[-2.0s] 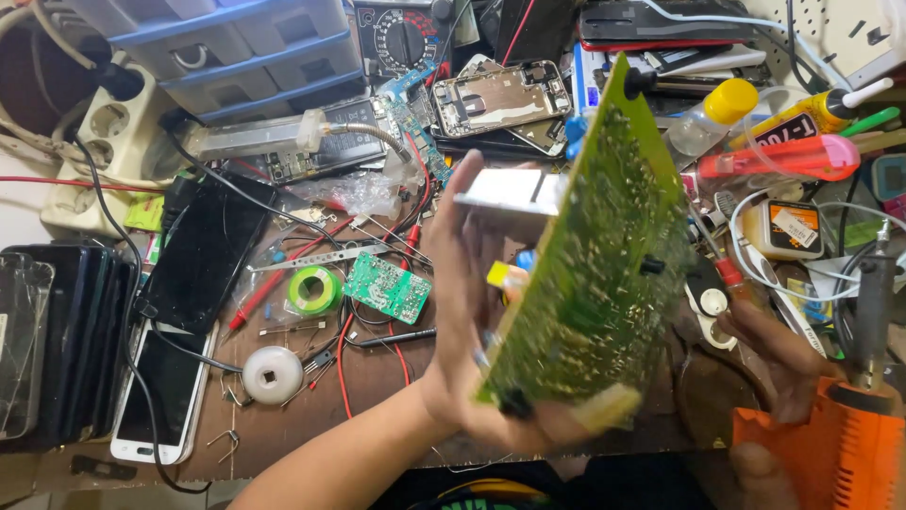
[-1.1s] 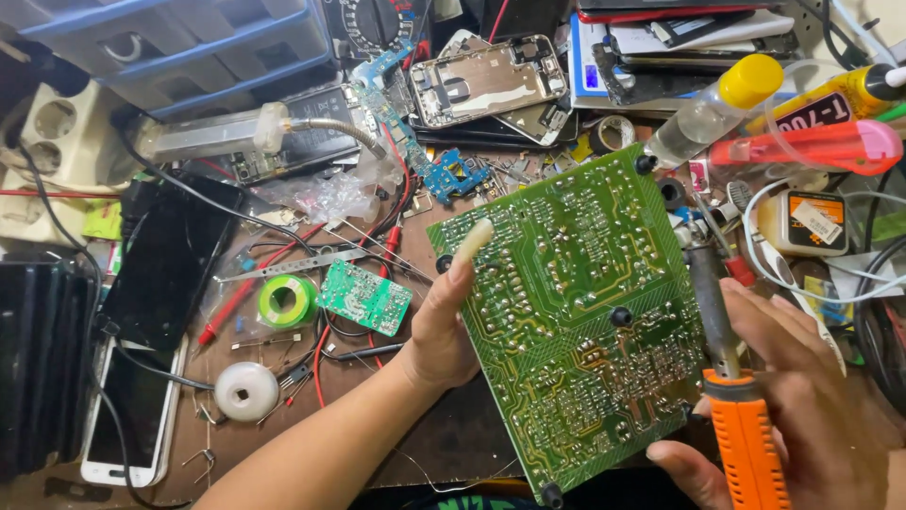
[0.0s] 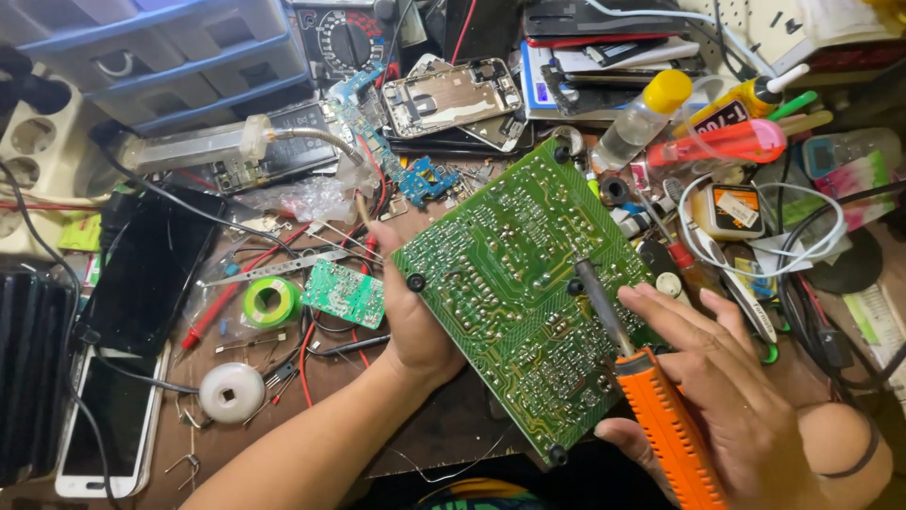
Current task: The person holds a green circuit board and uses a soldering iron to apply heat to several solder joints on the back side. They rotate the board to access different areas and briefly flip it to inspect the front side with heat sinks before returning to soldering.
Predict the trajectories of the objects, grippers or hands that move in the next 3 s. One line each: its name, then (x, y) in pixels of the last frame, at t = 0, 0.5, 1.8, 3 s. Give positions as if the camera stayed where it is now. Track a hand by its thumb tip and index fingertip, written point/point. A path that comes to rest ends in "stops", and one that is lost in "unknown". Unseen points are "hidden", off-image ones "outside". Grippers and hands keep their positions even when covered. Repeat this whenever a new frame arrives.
orange soldering iron: (640, 375) (632, 348) (608, 325) (598, 337)
left hand: (373, 226)/(489, 216) (372, 238)/(481, 225) (375, 237)/(479, 221) (372, 242)/(463, 244)
right hand: (595, 427)/(630, 385) (611, 386)/(627, 365) (603, 346)/(580, 303) (584, 367)/(591, 366)

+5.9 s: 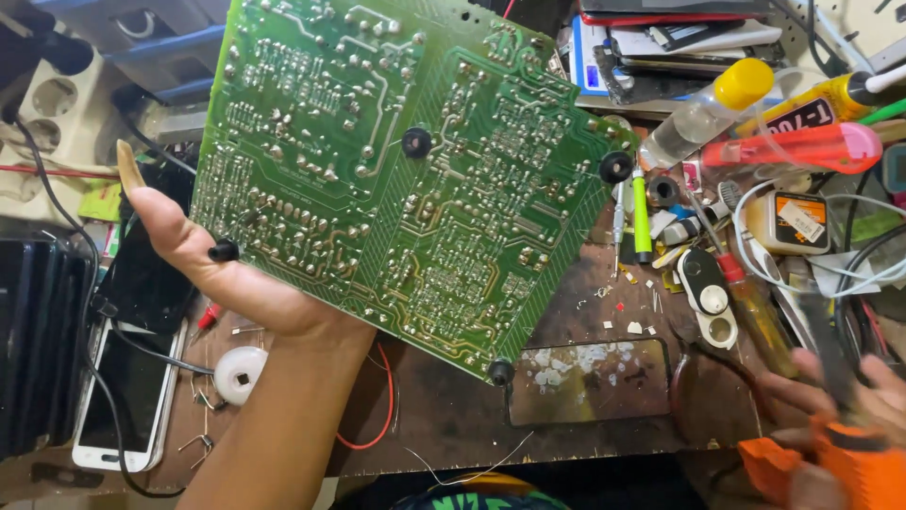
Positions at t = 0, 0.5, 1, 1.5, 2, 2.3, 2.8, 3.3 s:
large green circuit board with heat sinks: (403, 163) (427, 179) (557, 288) (568, 313) stops
orange soldering iron: (849, 439) (800, 416) (825, 434) (663, 383) (666, 379) (657, 375) (648, 376) (659, 376)
left hand: (143, 193)/(236, 94) (173, 199)/(279, 117) (383, 215)/(488, 205) (421, 239)/(507, 241) (433, 238)/(505, 243) (436, 241)/(506, 239) (432, 242)/(508, 239) (433, 244)/(497, 228)
right hand: (864, 355)/(798, 357) (764, 425)/(748, 381) (805, 478)/(805, 355) (647, 409)/(634, 332) (703, 385)/(661, 315) (678, 413)/(648, 322) (643, 401)/(639, 330) (680, 412)/(680, 306)

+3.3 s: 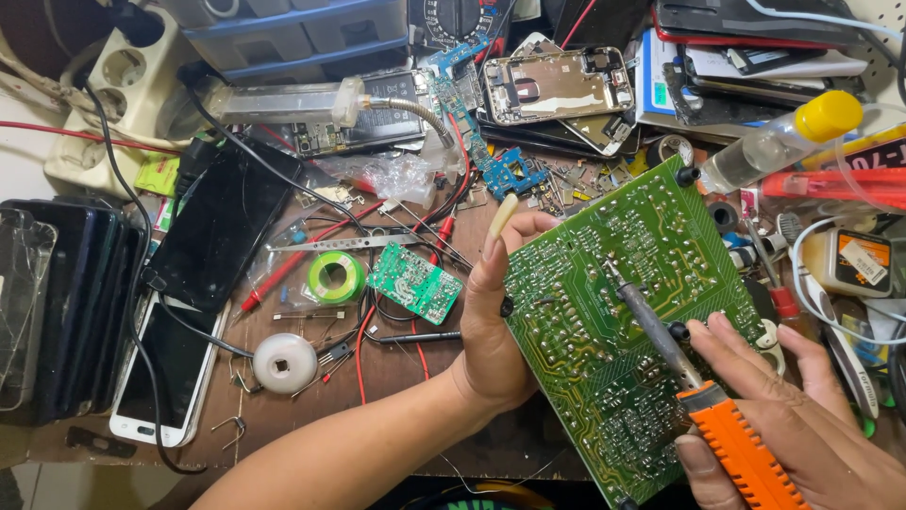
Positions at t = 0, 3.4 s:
left hand: (495, 244)/(556, 233) (479, 212)/(629, 186)

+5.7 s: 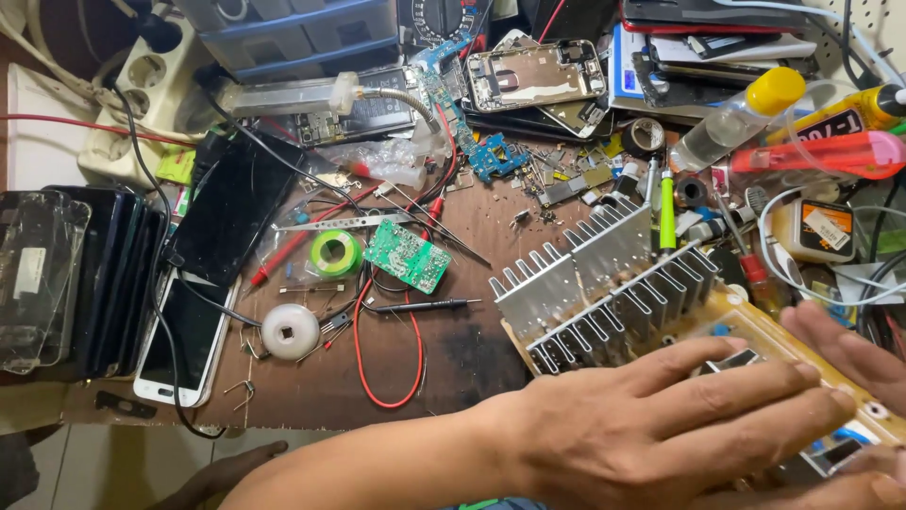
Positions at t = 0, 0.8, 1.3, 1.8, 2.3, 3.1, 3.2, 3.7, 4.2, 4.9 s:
large green circuit board with heat sinks: (679, 333) (608, 316) (590, 325) (585, 319) (592, 320) (593, 321) (595, 321) (599, 335) (589, 333) (586, 314)
left hand: (750, 485)/(825, 425) (712, 478)/(724, 460) (603, 431)/(581, 386) (585, 365)/(589, 363) (626, 457)/(592, 361) (628, 486)/(601, 354) (626, 494)/(604, 351) outside/(573, 349) outside/(561, 347) (635, 475)/(604, 349)
right hand: (842, 352)/(797, 303) (735, 375)/(705, 317) (707, 370)/(688, 317) (685, 368)/(676, 320) (693, 370)/(702, 317) (700, 372)/(717, 316) (701, 372)/(716, 313) (705, 398)/(720, 329) (706, 404)/(714, 345) (787, 412)/(814, 367)

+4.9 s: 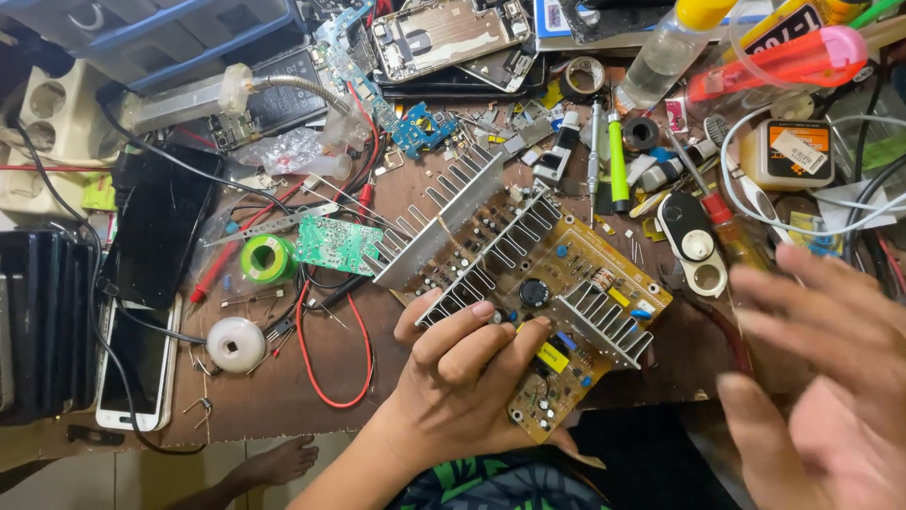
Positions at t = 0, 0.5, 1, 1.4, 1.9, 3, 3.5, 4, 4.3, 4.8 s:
left hand: (583, 456)/(542, 325) (586, 444)/(543, 312) (583, 452)/(544, 311) (569, 447)/(537, 312) (564, 472)/(548, 313) (571, 447)/(553, 316) (553, 418)/(447, 298) (475, 316)/(455, 270) (480, 315)/(461, 268) (482, 321)/(462, 273)

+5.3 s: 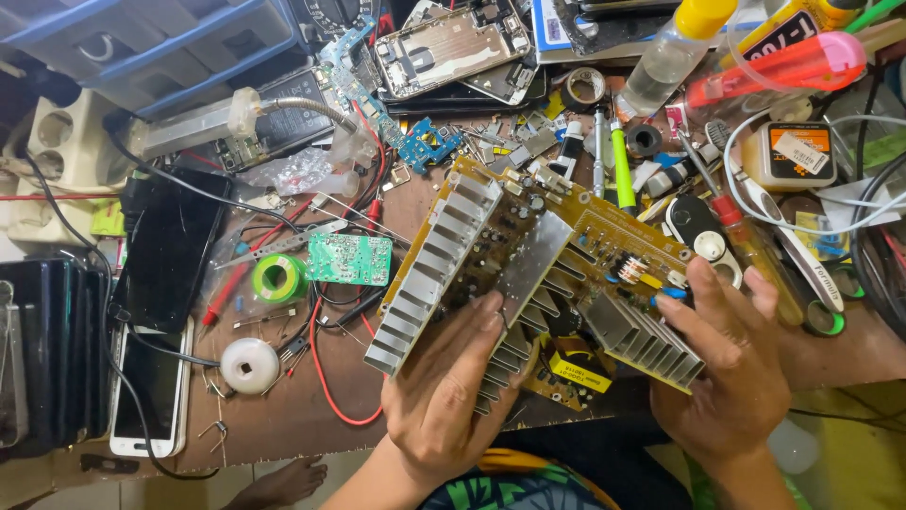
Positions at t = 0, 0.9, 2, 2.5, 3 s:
large green circuit board with heat sinks: (538, 290) (517, 289) (553, 289) (527, 263) (542, 231)
left hand: (513, 375)/(493, 323) (470, 327)/(432, 289) (446, 230)/(452, 183) (480, 266)/(466, 209) (471, 328)/(522, 264)
right hand: (652, 334)/(673, 309) (669, 386)/(706, 302) (667, 389)/(753, 336) (646, 347)/(698, 314) (654, 330)/(691, 291)

